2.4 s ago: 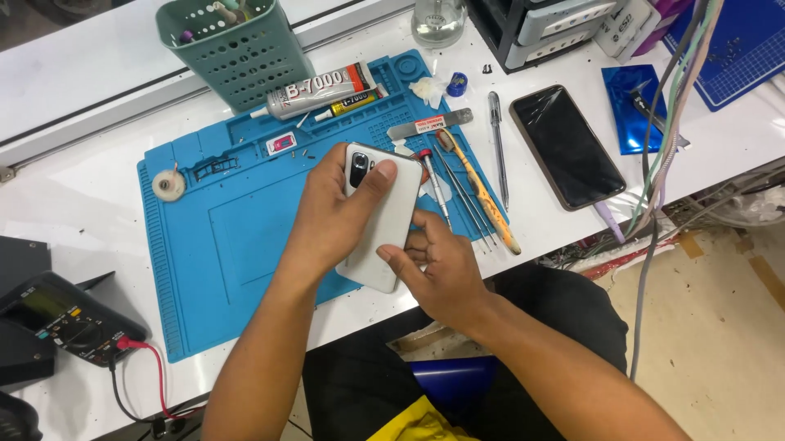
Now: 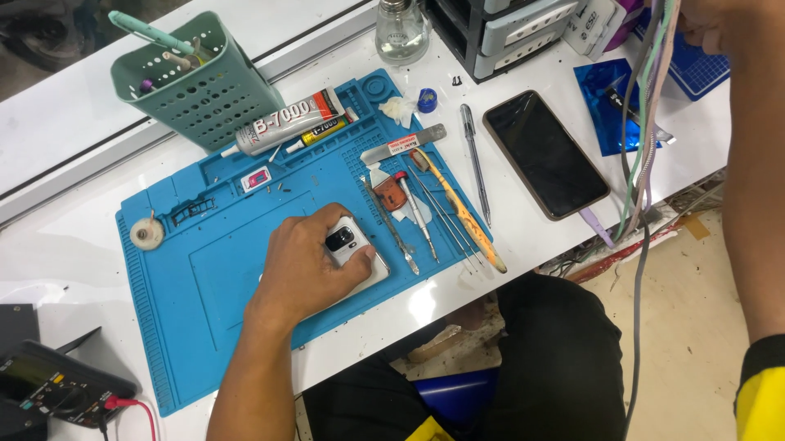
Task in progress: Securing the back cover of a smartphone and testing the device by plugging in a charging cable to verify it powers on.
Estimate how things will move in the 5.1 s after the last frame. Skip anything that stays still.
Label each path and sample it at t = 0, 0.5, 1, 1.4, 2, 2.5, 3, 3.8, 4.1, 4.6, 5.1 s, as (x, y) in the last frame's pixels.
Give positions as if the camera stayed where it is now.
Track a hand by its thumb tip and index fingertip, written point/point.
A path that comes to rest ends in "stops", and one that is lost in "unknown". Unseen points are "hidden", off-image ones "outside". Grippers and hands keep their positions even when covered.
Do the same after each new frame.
white smartphone: (343, 263) (324, 274) (328, 284) (317, 294) (298, 298) (300, 287) (293, 312) (313, 345) (310, 347) (319, 311) (322, 297)
left hand: (369, 252)/(357, 243) (354, 258)/(357, 244) (361, 269)/(361, 259) (350, 287)/(356, 273) (311, 286)/(345, 266) (297, 253)/(330, 235) (297, 306)/(342, 278) (329, 355)/(361, 324) (327, 359)/(359, 328) (355, 301)/(361, 282) (361, 283)/(368, 262)

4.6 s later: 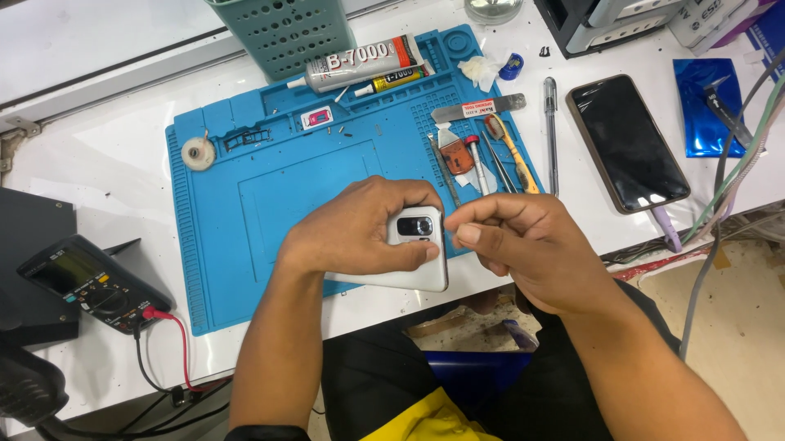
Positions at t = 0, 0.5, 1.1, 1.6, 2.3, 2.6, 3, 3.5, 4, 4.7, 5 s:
white smartphone: (392, 254) (393, 242) (394, 238) (394, 238) (397, 235) (398, 235) (399, 234) (401, 238) (404, 240) (409, 245) (410, 247)
left hand: (435, 250)/(438, 233) (443, 232)/(443, 215) (444, 227)/(437, 212) (434, 228)/(441, 210) (434, 219)/(440, 203) (435, 217)/(441, 199) (434, 217)/(440, 197) (440, 224)/(449, 204) (449, 229)/(455, 207) (457, 239)/(472, 213) (457, 239)/(477, 208)
right hand: (465, 227)/(445, 227) (466, 215)/(458, 196) (470, 214)/(466, 218) (455, 215)/(451, 217) (454, 217)/(452, 215) (456, 218)/(454, 216) (462, 220)/(459, 214) (457, 204)/(447, 211) (459, 223)/(453, 217) (456, 240)/(451, 226) (454, 236)/(447, 233)

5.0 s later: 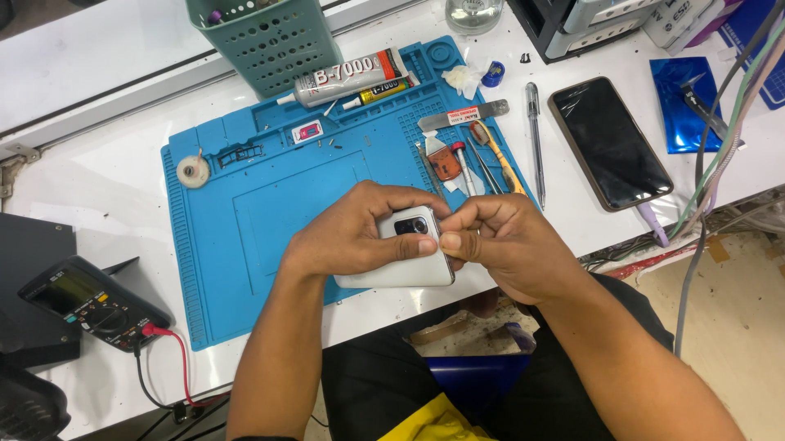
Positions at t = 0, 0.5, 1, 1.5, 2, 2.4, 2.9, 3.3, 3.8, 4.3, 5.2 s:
white smartphone: (397, 252) (401, 254) (396, 258) (400, 255) (404, 247) (403, 248) (390, 219) (398, 216) (402, 194) (385, 195) (378, 184)
left hand: (442, 243)/(460, 213) (440, 249)/(460, 211) (435, 247)/(455, 207) (437, 242)/(456, 198) (444, 235)/(459, 187) (449, 229)/(461, 188) (400, 148)/(408, 148) (390, 141)/(406, 148) (395, 150)/(433, 129) (357, 149)/(399, 117) (336, 161)/(365, 114)
right hand: (442, 241)/(435, 238) (445, 251)/(437, 240) (460, 260)/(435, 239) (448, 235)/(441, 233) (453, 232)/(453, 216) (457, 248)/(453, 212) (405, 263)/(395, 215) (403, 275)/(412, 204) (427, 227)/(417, 197) (416, 216)/(402, 209) (420, 244)/(411, 181)

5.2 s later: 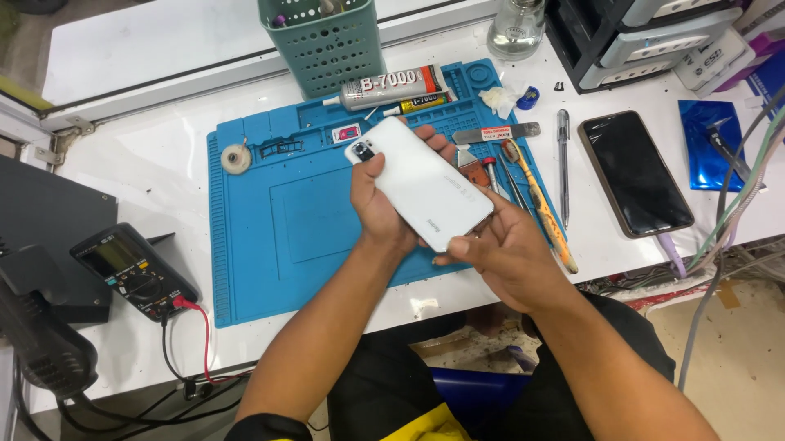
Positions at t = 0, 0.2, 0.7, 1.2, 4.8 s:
white smartphone: (418, 184) (433, 170) (446, 208) (444, 214) (433, 206)
left hand: (382, 159)/(411, 119) (400, 161)/(401, 103) (492, 206)/(492, 172) (486, 203)/(479, 185) (471, 210)/(462, 192)
right hand: (456, 241)/(449, 184) (461, 217)/(474, 176) (480, 217)/(487, 229) (467, 231)/(472, 219) (781, 43)/outside

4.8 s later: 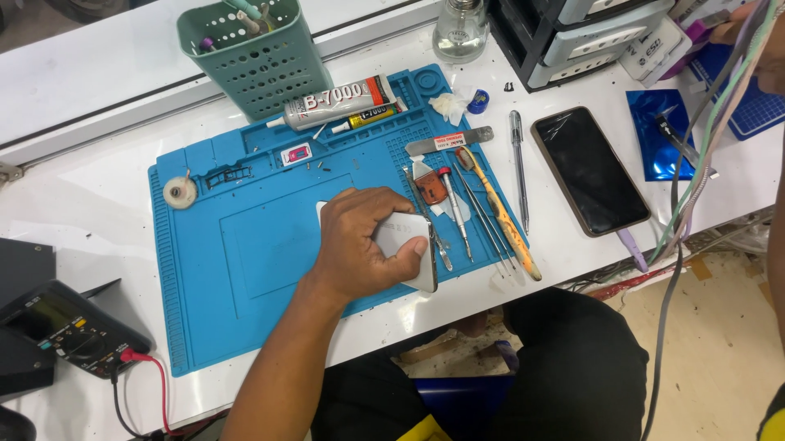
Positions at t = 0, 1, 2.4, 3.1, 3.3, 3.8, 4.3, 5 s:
white smartphone: (384, 240) (395, 254) (395, 252) (396, 240) stops
left hand: (423, 242)/(415, 220) (439, 254)/(434, 230) (451, 249)/(440, 231) (456, 223)/(439, 199) (454, 216)/(434, 190) (438, 205)/(431, 190) (435, 198)/(425, 183) (445, 206)/(430, 199)
right hand: (723, 31)/(736, 19) outside/(776, 101) (483, 233)/(473, 208) (495, 224)/(466, 205) (487, 227)/(451, 199) (487, 234)/(456, 190) (475, 241)/(451, 189) (486, 223)/(469, 189)

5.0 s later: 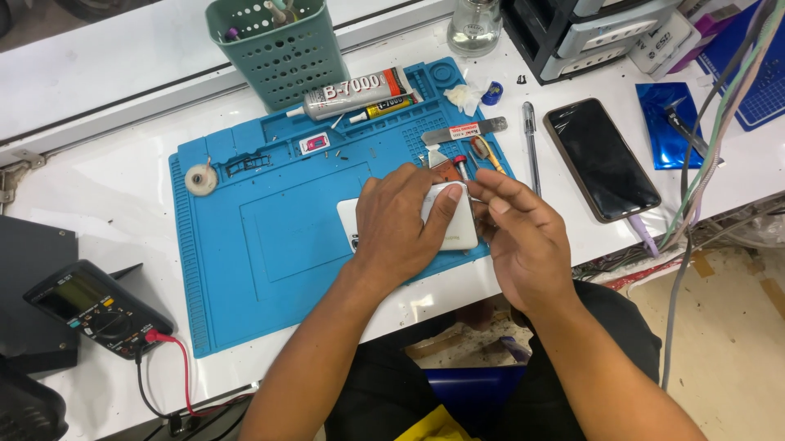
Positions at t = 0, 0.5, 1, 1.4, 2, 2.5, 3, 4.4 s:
white smartphone: (407, 220) (411, 221) (409, 219) (410, 217) (410, 219) (407, 221) (402, 224) (419, 242)
left hand: (460, 188)/(443, 184) (467, 197)/(449, 190) (470, 200)/(449, 186) (471, 201)/(447, 183) (472, 200)/(450, 185) (468, 194)/(445, 189) (461, 192)/(443, 189) (457, 210)/(456, 223)
right hand: (498, 207)/(480, 175) (479, 196)/(479, 194) (493, 195)/(484, 201) (497, 191)/(487, 201) (490, 193)/(482, 202) (485, 195)/(479, 201) (486, 200)/(486, 180) (494, 206)/(472, 226)

